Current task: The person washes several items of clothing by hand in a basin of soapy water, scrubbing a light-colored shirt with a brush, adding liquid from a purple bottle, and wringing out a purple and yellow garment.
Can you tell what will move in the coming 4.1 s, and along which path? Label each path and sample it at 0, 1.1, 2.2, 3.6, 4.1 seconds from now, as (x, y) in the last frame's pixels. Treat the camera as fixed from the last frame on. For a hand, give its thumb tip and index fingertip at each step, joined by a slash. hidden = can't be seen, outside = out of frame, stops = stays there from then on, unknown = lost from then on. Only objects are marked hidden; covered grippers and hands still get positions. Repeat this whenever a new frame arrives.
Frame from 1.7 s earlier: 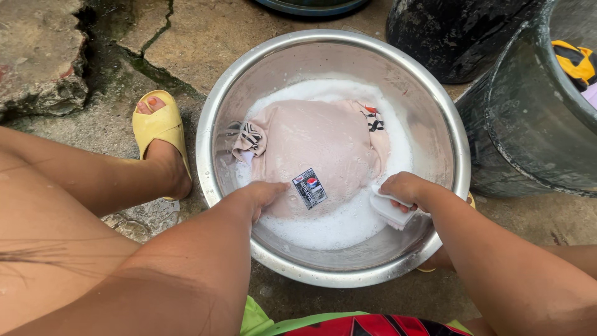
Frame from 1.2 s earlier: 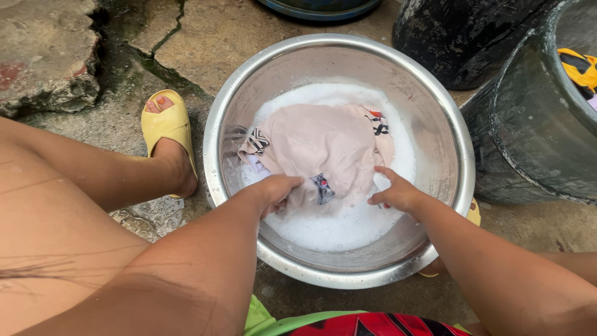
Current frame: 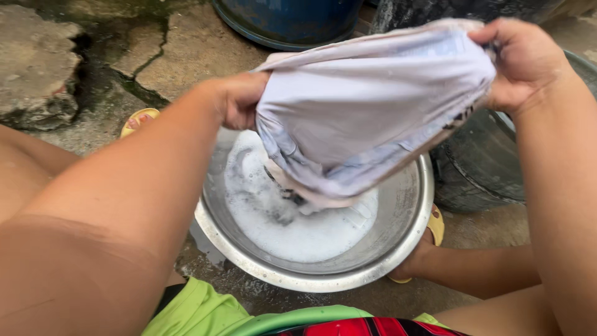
beige jersey shirt with lavender lining: (364, 112) (316, 85) (365, 108) (296, 151) (287, 143)
left hand: (294, 83)/(304, 95) outside/(250, 10) outside/(363, 10) (265, 110)/(284, 119) (297, 96)/(319, 113)
right hand: (480, 26)/(449, 24) (407, 64)/(414, 46) (293, 164)/(289, 168) (320, 176)/(324, 155) (302, 94)/(304, 90)

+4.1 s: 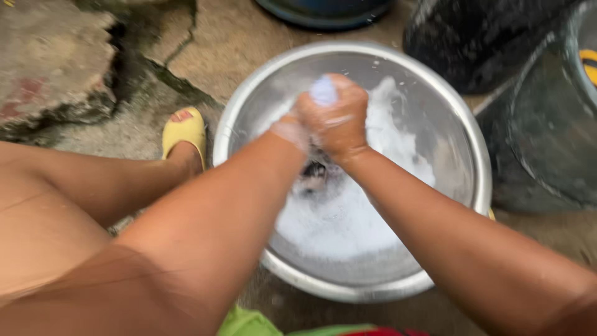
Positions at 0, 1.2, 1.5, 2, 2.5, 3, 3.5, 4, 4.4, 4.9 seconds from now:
beige jersey shirt with lavender lining: (319, 135) (322, 154) (322, 164) (353, 106) (340, 90) (338, 167) (328, 116) (352, 111) (357, 114) (336, 142)
left hand: (332, 80)/(357, 100) (213, 115)/(267, 136) (265, 141)/(279, 146) (199, 39)/(247, 50) (149, 42)/(236, 38) (328, 235)/(321, 226) (329, 71)/(348, 77) (229, 29)/(304, 45) (148, 42)/(231, 30) (295, 173)/(276, 177)
right hand: (338, 80)/(340, 74) (416, 95)/(416, 89) (349, 198)/(350, 177) (539, 37)/(526, 58) (491, 36)/(485, 39) (354, 257)/(343, 215) (335, 59)/(344, 45) (433, 76)/(421, 77) (464, 52)/(439, 73) (372, 177)/(390, 159)

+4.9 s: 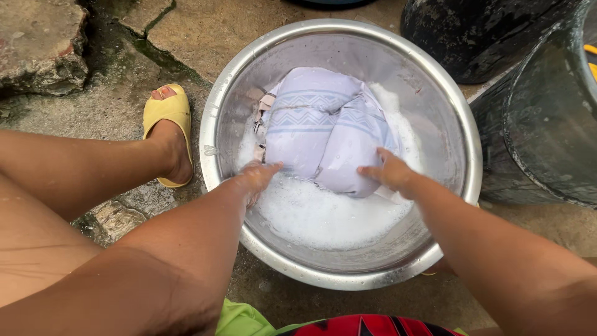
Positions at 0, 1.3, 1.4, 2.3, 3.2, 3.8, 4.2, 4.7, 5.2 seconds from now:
beige jersey shirt with lavender lining: (326, 131) (447, 86) (457, 90) (304, 117) (339, 95) (326, 117) (374, 82) (359, 88) (369, 88)
left hand: (283, 162)/(263, 165) (374, 133)/(374, 145) (360, 111)/(364, 116) (211, 41)/(244, 61) (334, 29)/(354, 45) outside/(356, 17) (337, 112)/(336, 79) outside outside
right hand: (362, 168)/(379, 150) outside outside (405, 100)/(399, 98) (346, 63)/(334, 26) (371, 60)/(357, 77) outside (495, 57)/(487, 52) (581, 22)/(497, 24)

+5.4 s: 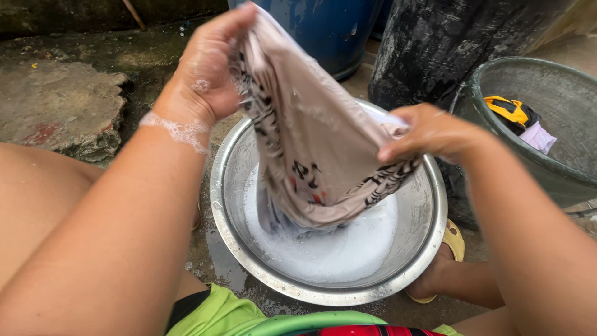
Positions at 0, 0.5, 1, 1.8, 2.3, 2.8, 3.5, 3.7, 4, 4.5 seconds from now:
beige jersey shirt with lavender lining: (312, 140) (347, 182) (337, 162) (330, 163) (336, 216) (361, 190) hidden hidden hidden hidden
left hand: (250, 10)/(273, 30) (334, 123)/(362, 137) (276, 98)/(313, 112) (291, 87)/(273, 106) (322, 151)/(321, 151) (414, 55)/(409, 64) outside unknown
right hand: (393, 135)/(385, 117) (325, 137)/(330, 129) (415, 121)/(395, 123) (411, 104)/(393, 114) (369, 148)/(348, 123) (451, 114)/(425, 91) outside unknown

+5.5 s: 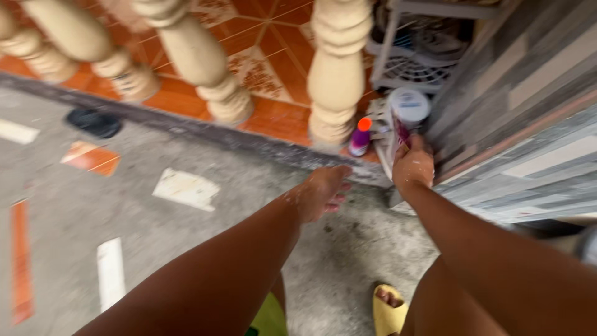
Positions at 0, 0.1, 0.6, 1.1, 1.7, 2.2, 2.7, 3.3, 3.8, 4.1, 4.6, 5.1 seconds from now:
purple bottle: (360, 139) (360, 139) (362, 135) (508, 254) hidden hidden hidden hidden hidden hidden hidden hidden
orange bottle cap: (365, 124) (365, 124) (370, 120) (586, 240) hidden hidden hidden hidden hidden hidden hidden outside
purple and yellow detergent packet: (402, 135) (411, 125) (419, 129) (419, 129) hidden hidden hidden hidden hidden hidden hidden hidden
left hand: (348, 170)/(348, 175) (350, 170)/(350, 175) (354, 170)/(355, 175) (442, 272)/(420, 212) unknown
right hand: (395, 153)/(407, 145) (407, 141)/(418, 138) (363, 132)/(381, 120) (504, 210)/(519, 223) unknown

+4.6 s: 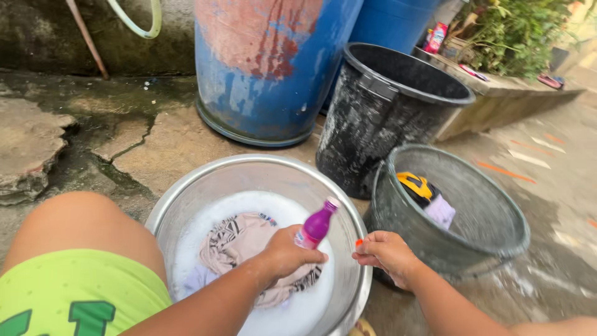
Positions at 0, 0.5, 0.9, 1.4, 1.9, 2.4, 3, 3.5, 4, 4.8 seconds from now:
beige jersey shirt with lavender lining: (250, 252) (250, 252) (250, 252) (255, 246) (248, 222) (235, 195) (253, 216) (246, 222) (261, 259) (233, 207)
purple bottle: (315, 227) (334, 234) (326, 238) (297, 250) (286, 238) (264, 202) (343, 163) (309, 211) (325, 187) (307, 215)
orange bottle cap: (359, 244) (413, 294) hidden hidden hidden hidden hidden hidden hidden hidden
left hand: (323, 258)/(317, 241) (346, 265)/(332, 251) (334, 267)/(325, 248) (250, 261)/(245, 267) (230, 180)/(262, 178) (163, 115)/(243, 120) (151, 172)/(214, 168) (170, 134)/(243, 142) (224, 197)/(262, 218) (196, 157)/(231, 149)
right hand: (359, 246)/(361, 244) (409, 296)/(413, 289) (353, 235)/(354, 231) (281, 255)/(291, 247) (276, 248)/(274, 233) (257, 215)/(242, 195) (334, 171)/(326, 161) (299, 225)/(294, 212) (320, 192)/(316, 183) (303, 224)/(297, 209)

